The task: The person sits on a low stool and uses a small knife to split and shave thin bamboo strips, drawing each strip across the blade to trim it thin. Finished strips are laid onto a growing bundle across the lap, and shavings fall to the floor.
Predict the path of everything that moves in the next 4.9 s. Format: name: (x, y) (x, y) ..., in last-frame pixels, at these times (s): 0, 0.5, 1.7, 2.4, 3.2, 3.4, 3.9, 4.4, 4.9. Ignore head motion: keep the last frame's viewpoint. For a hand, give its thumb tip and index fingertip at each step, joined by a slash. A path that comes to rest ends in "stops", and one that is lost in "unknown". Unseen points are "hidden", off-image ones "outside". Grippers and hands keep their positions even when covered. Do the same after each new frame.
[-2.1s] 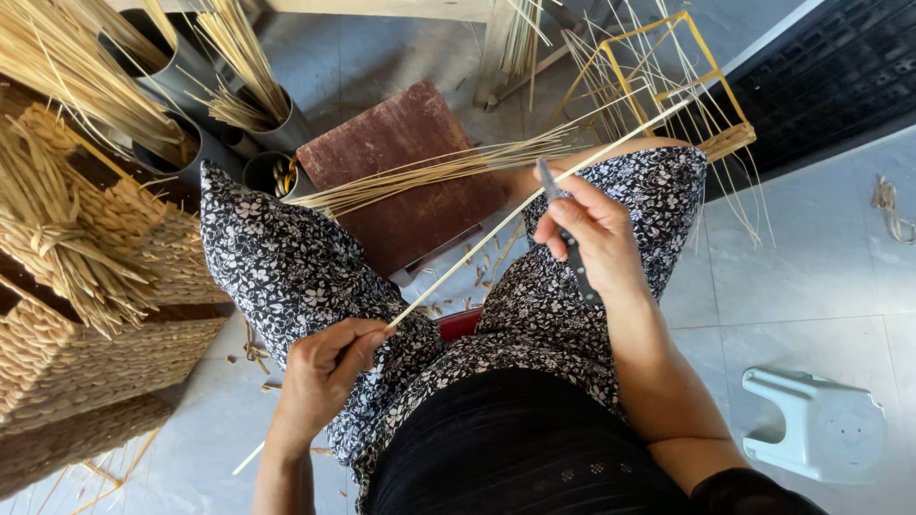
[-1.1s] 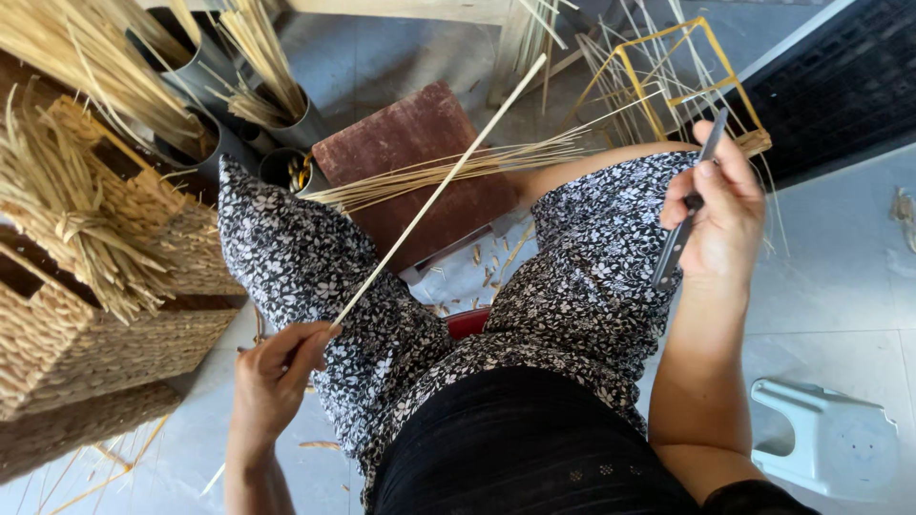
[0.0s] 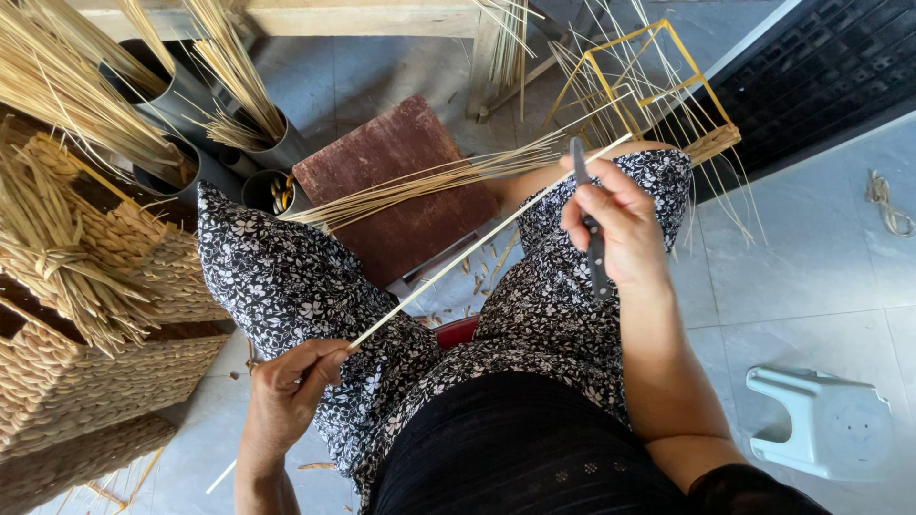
long pale bamboo strip: (415, 295) (379, 262) (366, 272) (444, 258) (422, 292) (409, 301) (380, 294) (446, 246) (432, 275)
small black-handled knife: (590, 219) (574, 262) (619, 210) (453, 290) (582, 231) (609, 221) (650, 207) (436, 305) (523, 254)
left hand: (343, 356)/(350, 348) (337, 336)/(344, 322) (312, 356)/(319, 343) (399, 324)/(402, 315) (355, 345)/(359, 335) (346, 351)/(349, 339) (326, 350)/(330, 338) (392, 319)/(398, 312) (368, 333)/(374, 327)
right hand: (584, 190)/(568, 165) (559, 217)/(547, 177) (613, 181)/(605, 151) (447, 289)/(420, 272) (573, 203)/(558, 176) (605, 191)/(593, 161) (651, 172)/(647, 143) (434, 303)/(408, 283) (508, 230)/(488, 211)

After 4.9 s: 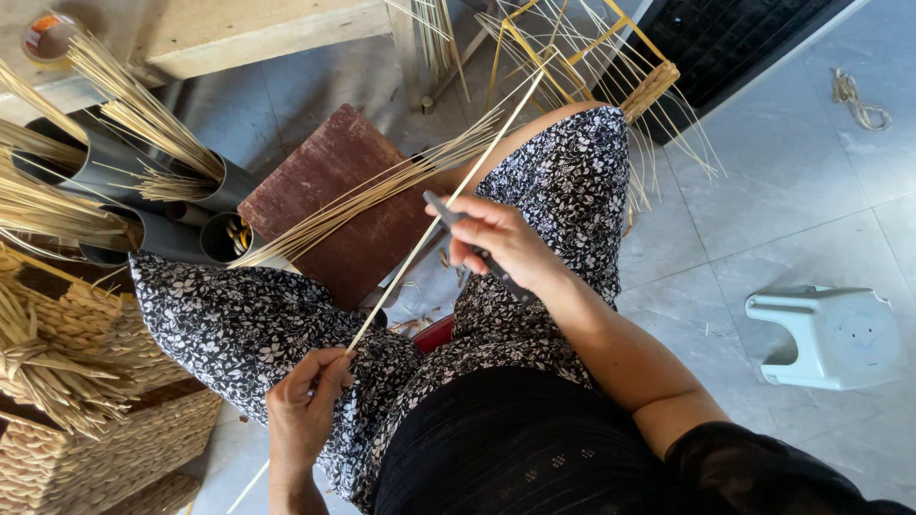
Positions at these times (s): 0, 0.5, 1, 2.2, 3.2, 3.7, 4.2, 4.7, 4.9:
long pale bamboo strip: (391, 288) (378, 297) (376, 238) (339, 270) (434, 258) (389, 314) (374, 253) (418, 240) (415, 247)
small black-handled knife: (475, 246) (539, 194) (394, 317) (567, 189) (489, 248) (559, 198) (564, 211) (424, 290) (436, 290)
left hand: (342, 359)/(347, 352) (301, 382)/(306, 370) (343, 343)/(349, 329) (304, 374)/(310, 359) (354, 357)/(359, 351) (321, 382)/(325, 373) (320, 348)/(324, 341) (342, 346)/(337, 342) (344, 347)/(340, 343)
right hand: (454, 226)/(431, 211) (532, 160)/(518, 135) (403, 311)/(372, 284) (554, 157)/(542, 128) (470, 227)/(449, 221) (553, 167)/(539, 154) (552, 184)/(540, 147) (425, 296)/(385, 258) (434, 282)/(399, 256)

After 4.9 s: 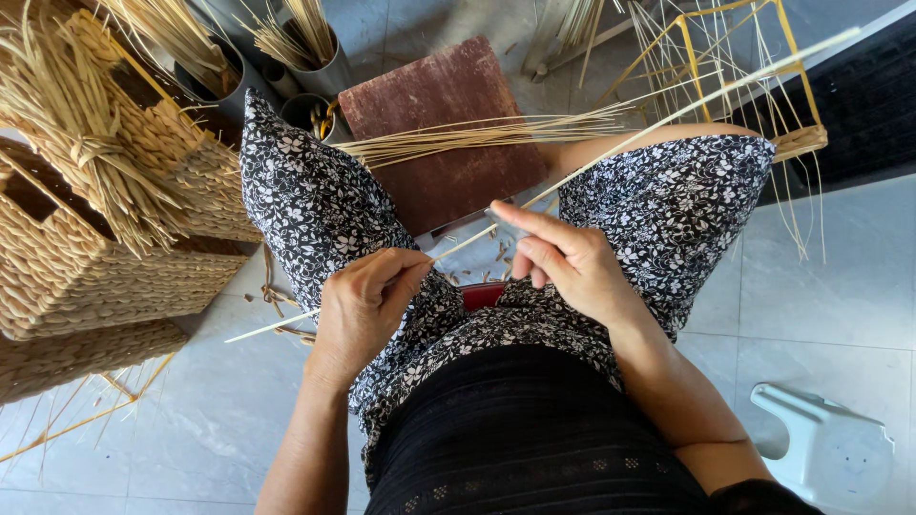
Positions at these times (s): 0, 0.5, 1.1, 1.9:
long pale bamboo strip: (530, 202) (490, 194) (549, 196) (474, 231)
small black-handled knife: (527, 252) (666, 221) (580, 237) (688, 199)
left hand: (424, 268)/(421, 262) (408, 261)/(411, 256) (422, 278)/(423, 275) (388, 276)/(392, 267)
right hand: (526, 243)/(507, 204) (668, 186)/(683, 133) (573, 210)/(559, 178) (669, 195)/(672, 160)

